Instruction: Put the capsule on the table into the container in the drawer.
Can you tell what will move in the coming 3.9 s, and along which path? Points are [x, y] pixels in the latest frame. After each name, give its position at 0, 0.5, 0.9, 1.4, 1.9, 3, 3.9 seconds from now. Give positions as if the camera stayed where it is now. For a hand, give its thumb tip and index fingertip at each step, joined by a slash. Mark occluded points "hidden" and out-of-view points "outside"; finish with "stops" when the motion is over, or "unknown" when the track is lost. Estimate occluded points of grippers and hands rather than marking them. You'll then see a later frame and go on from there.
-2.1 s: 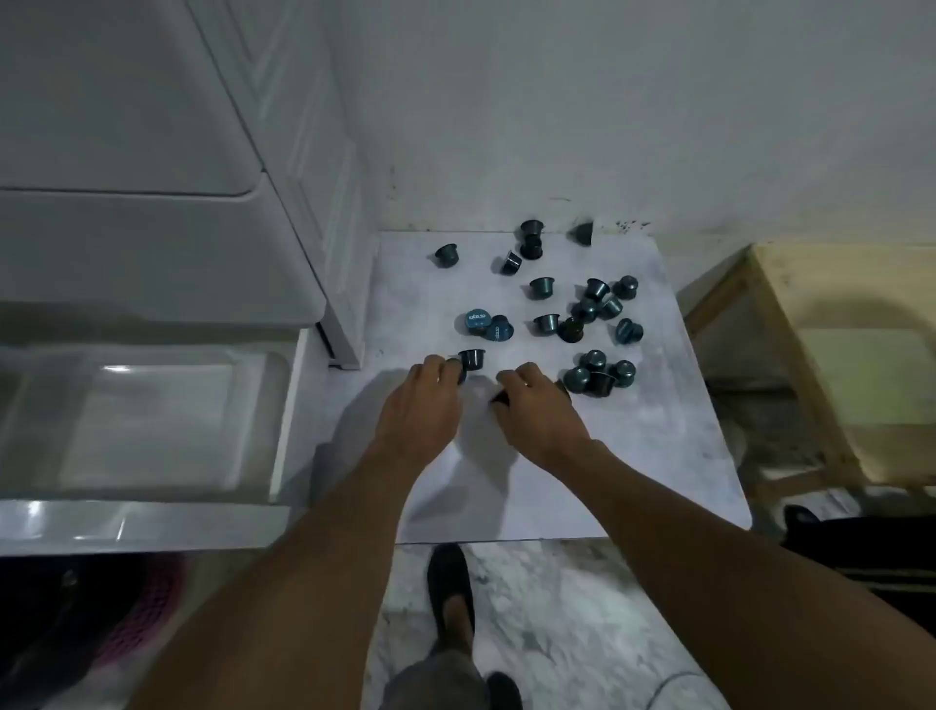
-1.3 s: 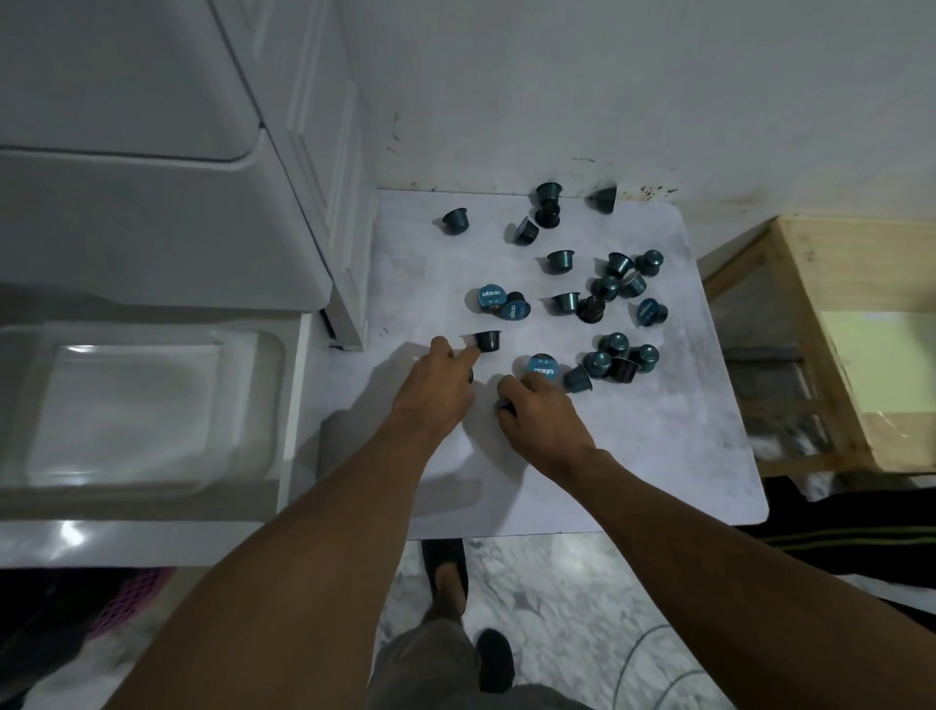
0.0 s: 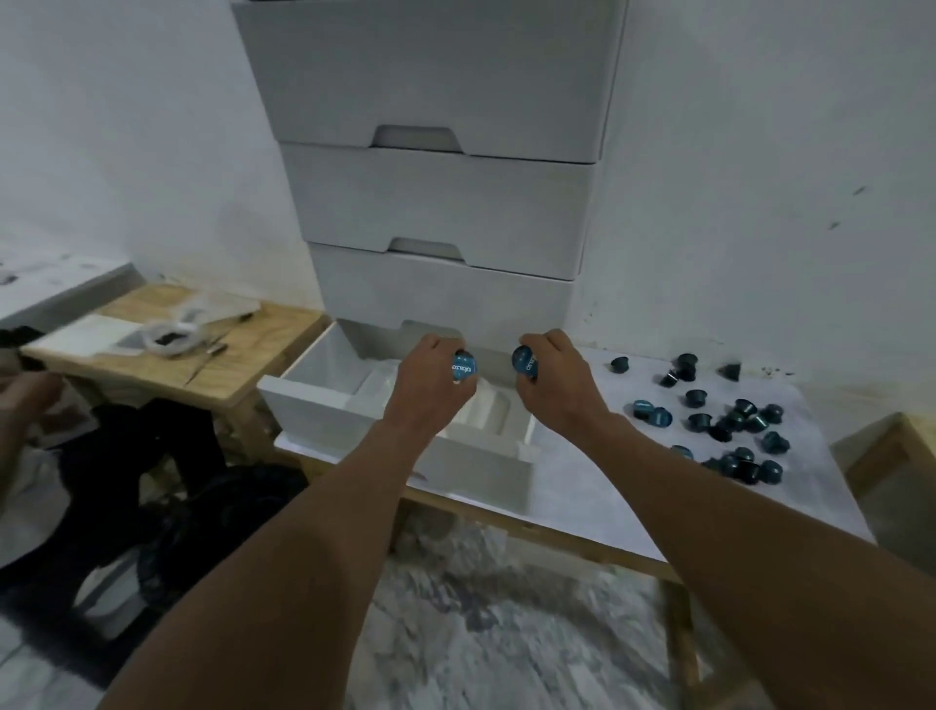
teal coffee capsule: [462, 365] [371, 350] [385, 372] [391, 400] [388, 403] [358, 416] hidden
teal coffee capsule: [524, 360] [428, 359] [425, 385] [429, 404] [419, 414] [381, 426] hidden
left hand: [471, 377]/[463, 353] [383, 365]/[383, 353] [391, 382]/[396, 370] [388, 413]/[403, 404] [385, 417]/[400, 407] [366, 413]/[372, 410] [524, 361]/[528, 353]
right hand: [525, 376]/[523, 343] [419, 371]/[428, 341] [420, 397]/[421, 379] [423, 411]/[426, 396] [422, 414]/[416, 405] [388, 426]/[385, 422] [574, 396]/[599, 388]

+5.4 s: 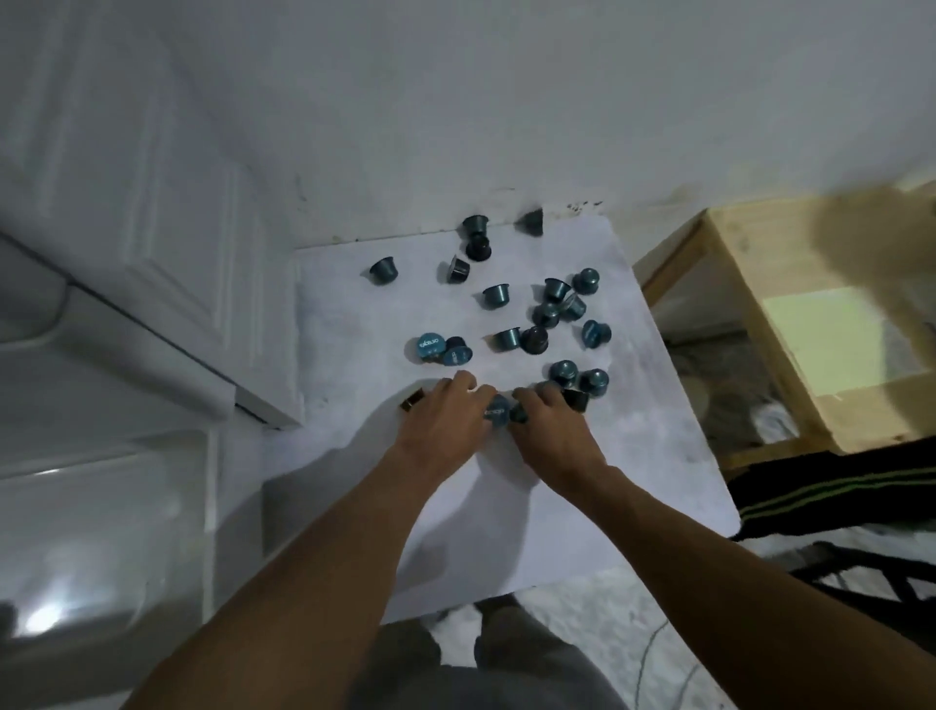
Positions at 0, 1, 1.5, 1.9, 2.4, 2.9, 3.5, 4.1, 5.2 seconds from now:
teal coffee capsule: [497, 410] [425, 479] outside outside outside outside outside outside hidden
white-lidded coffee capsule: [519, 413] [495, 471] [116, 652] outside outside [7, 572] [30, 585] [15, 631] hidden
left hand: [485, 411]/[491, 386] [429, 499]/[423, 461] outside outside outside outside outside/[19, 566] outside/[9, 609] outside
right hand: [516, 410]/[513, 393] [477, 486]/[482, 440] outside/[55, 629] outside outside [17, 586]/[34, 559] [24, 610]/[42, 562] [26, 620]/[38, 610] outside/[3, 547]

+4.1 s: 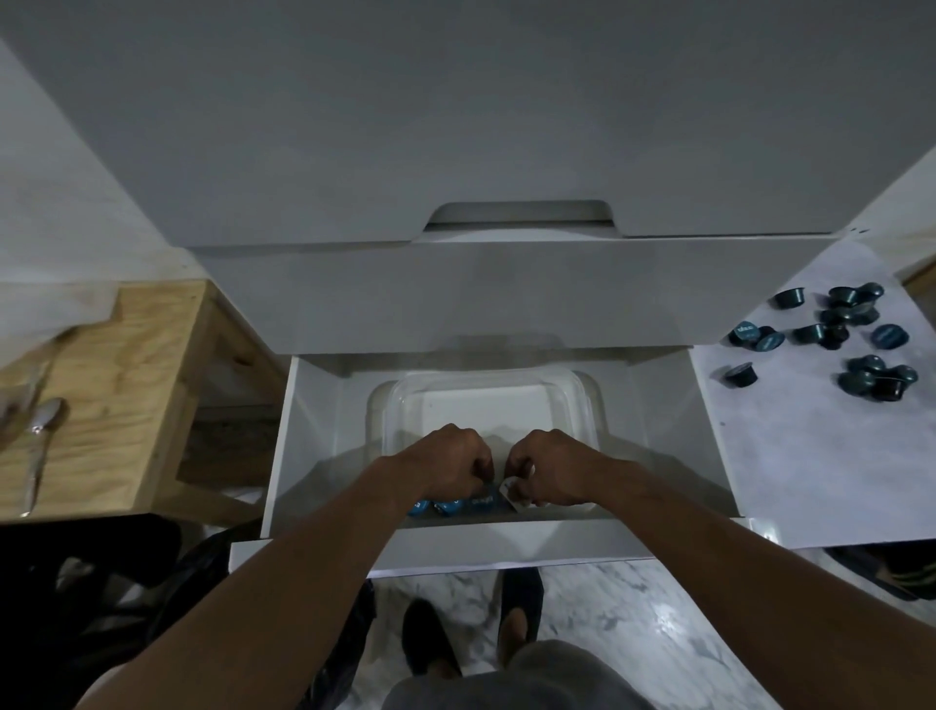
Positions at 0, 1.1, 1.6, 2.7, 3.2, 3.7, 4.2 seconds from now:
teal coffee capsule: [741, 376] [741, 376] [741, 376] [741, 376] [732, 359] [723, 343] [772, 337]
teal coffee capsule: [768, 340] [768, 340] [768, 340] [768, 340] [768, 340] [769, 330] [802, 331]
left hand: [482, 486]/[492, 477] [552, 408]/[554, 379] [809, 431]/[821, 407] [815, 370]/[793, 365] [758, 352]/[748, 342] [745, 341]/[734, 338] [794, 334]/[778, 314]
right hand: [515, 485]/[511, 482] [670, 413]/[679, 386] outside [890, 360]/[879, 335] [776, 334]/[765, 328] [777, 331]/[765, 326] [815, 337]/[800, 324]

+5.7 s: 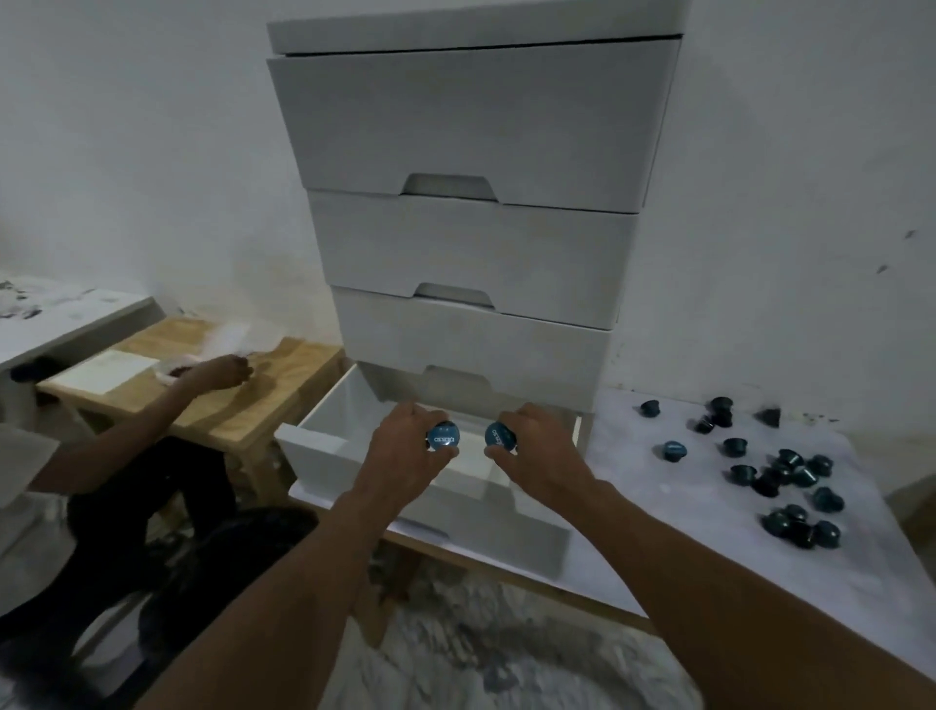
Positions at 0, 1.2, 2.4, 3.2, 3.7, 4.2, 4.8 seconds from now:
teal coffee capsule: [443, 435] [465, 454] [463, 489] stops
teal coffee capsule: [500, 436] [486, 465] [481, 495] stops
left hand: [456, 442]/[444, 414] [462, 463]/[474, 453] [461, 488]/[469, 484] [462, 423]/[466, 407] [494, 384]/[500, 363] [595, 406]/[598, 390] [777, 441]/[769, 429]
right hand: [486, 443]/[500, 433] [474, 453]/[479, 448] [480, 476]/[479, 472] [488, 426]/[498, 425] [544, 405]/[572, 387] [664, 430]/[691, 427] [875, 473]/[886, 460]

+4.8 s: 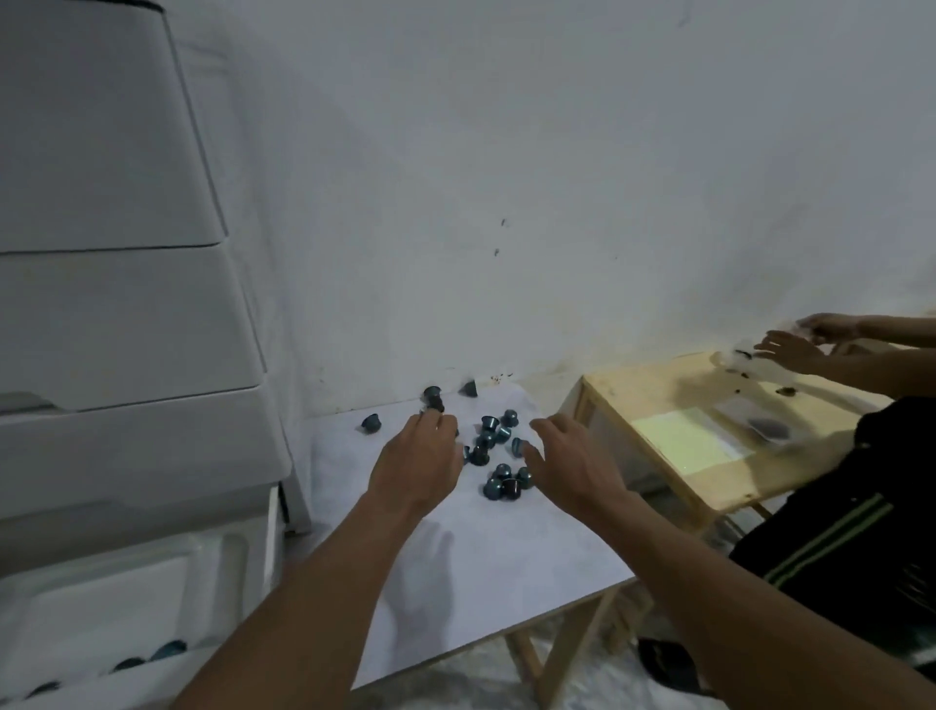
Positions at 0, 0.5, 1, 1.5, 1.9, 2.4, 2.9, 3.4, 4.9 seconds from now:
teal coffee capsule: [494, 489] [494, 489] [494, 489] [494, 485] [491, 476] [466, 488] [252, 566] outside [26, 647]
teal coffee capsule: [512, 489] [512, 489] [516, 488] [525, 498] [532, 480] [505, 457] [329, 509] [114, 612] [92, 619]
left hand: [455, 443]/[448, 432] [491, 477]/[493, 471] [493, 478]/[494, 466] [495, 482]/[501, 457] [504, 473]/[495, 462] [489, 486]/[459, 468] [277, 569]/[238, 543] [18, 703]/outside outside/[31, 629]
right hand: [525, 441]/[531, 423] [532, 473]/[530, 461] [510, 476]/[505, 475] [518, 485]/[512, 477] [530, 476]/[518, 458] [513, 463]/[489, 436] [328, 530]/[305, 492] [103, 651]/[86, 593] [64, 628]/[70, 602]

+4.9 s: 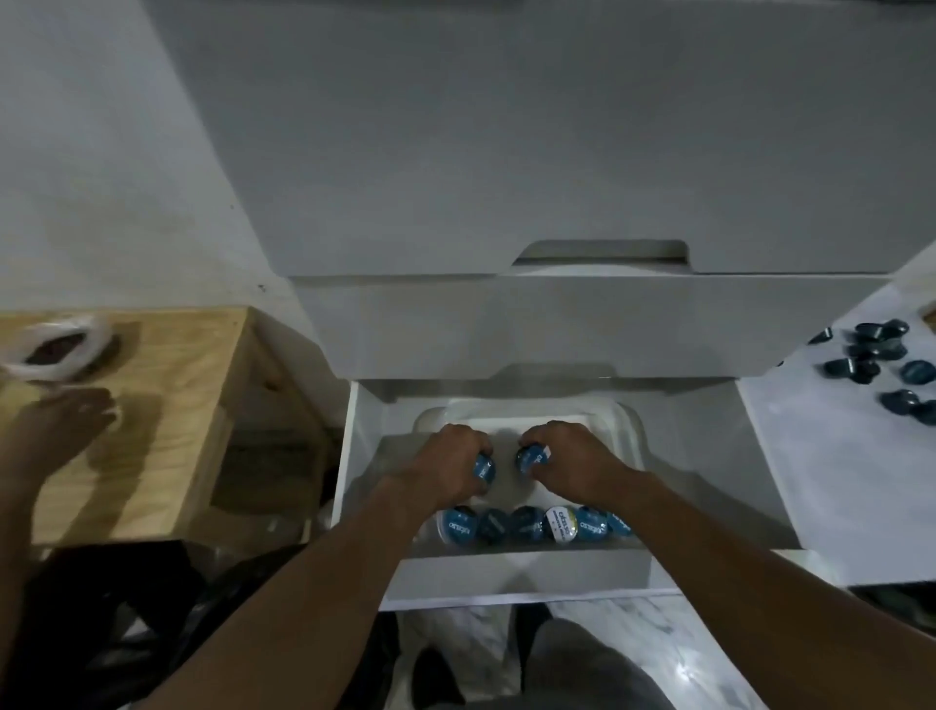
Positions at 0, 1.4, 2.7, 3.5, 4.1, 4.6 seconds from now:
teal coffee capsule: [483, 467] [467, 500] hidden hidden hidden hidden
teal coffee capsule: [531, 458] [497, 488] hidden hidden hidden hidden
left hand: [485, 488]/[490, 455] [465, 476]/[467, 459] [673, 480]/[649, 451] outside outside outside
right hand: [532, 467]/[519, 441] [504, 492]/[488, 467] [832, 534]/[869, 491] outside outside outside

